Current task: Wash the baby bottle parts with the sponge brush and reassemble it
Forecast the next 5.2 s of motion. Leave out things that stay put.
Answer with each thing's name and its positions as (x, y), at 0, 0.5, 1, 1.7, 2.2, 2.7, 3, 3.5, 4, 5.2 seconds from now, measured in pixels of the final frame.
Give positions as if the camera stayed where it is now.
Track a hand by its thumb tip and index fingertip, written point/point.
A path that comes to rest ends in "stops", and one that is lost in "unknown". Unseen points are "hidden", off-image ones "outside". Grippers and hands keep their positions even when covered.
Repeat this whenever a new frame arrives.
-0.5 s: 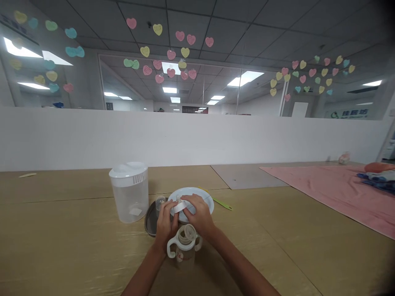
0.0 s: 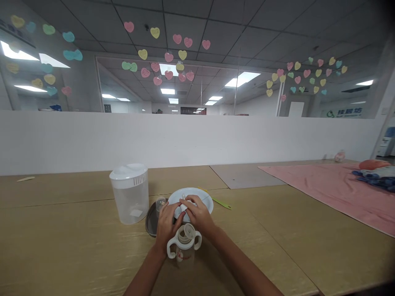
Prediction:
left hand: (181, 213)/(181, 204) (177, 214)/(179, 206) (175, 215)/(178, 210) (174, 217)/(177, 209) (175, 216)/(178, 209) stops
right hand: (188, 206)/(179, 201) (187, 210)/(178, 207) (186, 214)/(178, 210) (186, 216)/(178, 209) (187, 214)/(180, 210) (187, 215)/(179, 213) (187, 215)/(180, 214) (186, 217)/(180, 208) (187, 216)/(180, 208) (188, 214)/(179, 211)

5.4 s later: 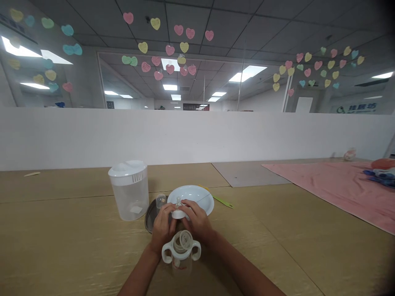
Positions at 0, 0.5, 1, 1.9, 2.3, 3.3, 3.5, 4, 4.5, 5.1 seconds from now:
clear baby bottle with white handles: (182, 252) (182, 252) (182, 252) (182, 252) (182, 252) (181, 249) (184, 241) (183, 237) stops
white collar ring with nipple: (178, 212) (180, 213) (179, 214) (177, 216) (178, 216) (201, 196) (201, 197) (187, 221) stops
left hand: (174, 214)/(176, 210) (177, 216)/(179, 211) (176, 217)/(179, 210) (173, 215)/(177, 212) (174, 215)/(178, 210) (178, 271)/(190, 240) (185, 250)/(189, 228) (190, 239)/(188, 219) (189, 242)/(195, 212) (189, 239)/(191, 213)
right hand: (186, 215)/(178, 209) (187, 214)/(178, 207) (186, 214)/(177, 207) (184, 217)/(175, 209) (183, 218)/(175, 206) (203, 201)/(201, 188) (204, 201)/(202, 188) (193, 228)/(187, 215) (190, 228)/(182, 220) (189, 229)/(189, 214)

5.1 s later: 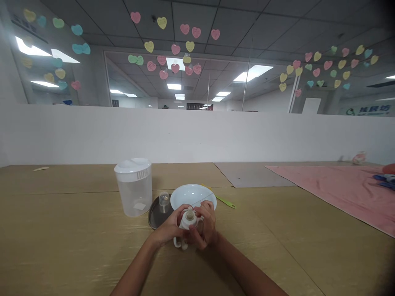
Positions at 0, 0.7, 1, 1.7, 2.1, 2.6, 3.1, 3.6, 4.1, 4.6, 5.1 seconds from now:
left hand: (191, 237)/(194, 212) (194, 230)/(196, 212) (195, 230)/(195, 213) (191, 241)/(195, 202) (190, 242)/(192, 200) (186, 241)/(194, 200) (185, 240)/(195, 203) (166, 199)/(166, 195) (169, 212)/(168, 212) (165, 210)/(164, 198) (168, 206)/(159, 193)
right hand: (192, 227)/(193, 212) (183, 243)/(176, 239) (185, 239)/(178, 236) (191, 230)/(188, 221) (191, 226)/(188, 209) (184, 225)/(187, 210) stops

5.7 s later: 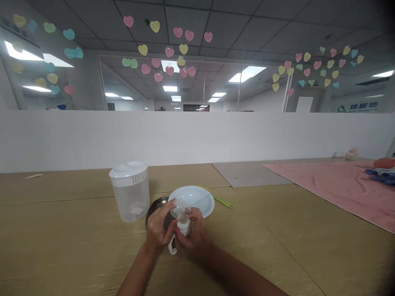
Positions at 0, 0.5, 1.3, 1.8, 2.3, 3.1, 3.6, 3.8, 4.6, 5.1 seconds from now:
clear baby bottle with white handles: (180, 237) (181, 231) stops
clear plastic bottle cap: (178, 209) (184, 210) (185, 212) (184, 212) (184, 212) (186, 213) stops
left hand: (173, 220)/(173, 205) (178, 224)/(178, 205) (178, 222)/(177, 203) (179, 222)/(180, 206) (179, 220)/(179, 206) (184, 233)/(178, 203) (187, 234)/(180, 205) stops
right hand: (180, 228)/(186, 218) (179, 224)/(190, 208) (181, 223)/(186, 205) (181, 224)/(178, 208) (182, 222)/(178, 208) (183, 223)/(188, 203) (185, 220)/(186, 206) stops

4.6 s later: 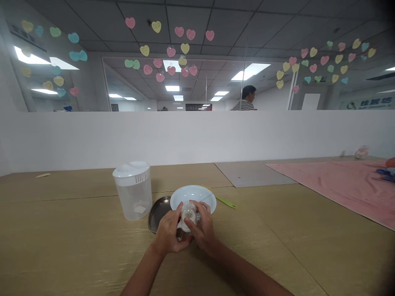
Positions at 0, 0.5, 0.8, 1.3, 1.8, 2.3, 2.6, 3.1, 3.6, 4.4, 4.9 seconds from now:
clear plastic bottle cap: (189, 211) (189, 212) (189, 212) (190, 213) (204, 195) (198, 200) (199, 202) (197, 204) hidden hidden hidden
right hand: (187, 219)/(190, 205) (187, 219)/(189, 204) (188, 219)/(190, 205) (187, 220)/(190, 204) (201, 202)/(208, 189) (196, 203)/(204, 189) (195, 204)/(200, 192) (197, 202)/(193, 199) (186, 224)/(185, 215) (195, 218)/(193, 201) (192, 223)/(194, 202)

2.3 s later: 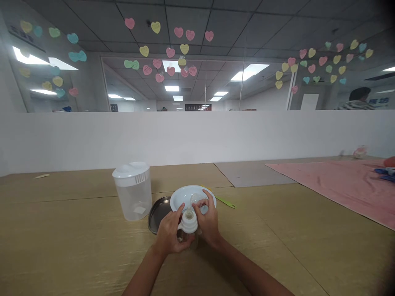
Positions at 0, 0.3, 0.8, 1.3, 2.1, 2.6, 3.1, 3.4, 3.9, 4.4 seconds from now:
white collar ring with nipple: (189, 219) (190, 219) (189, 219) (188, 219) (189, 217) (189, 217) (188, 220) (193, 213) (209, 197) (208, 194)
right hand: (196, 203)/(204, 189) (195, 204)/(200, 192) (197, 202)/(193, 199) (186, 225)/(185, 215) (195, 218)/(193, 201) (192, 223)/(194, 202) (190, 223)/(189, 207) (197, 216)/(193, 205) (211, 200)/(212, 192) (208, 199)/(213, 191)

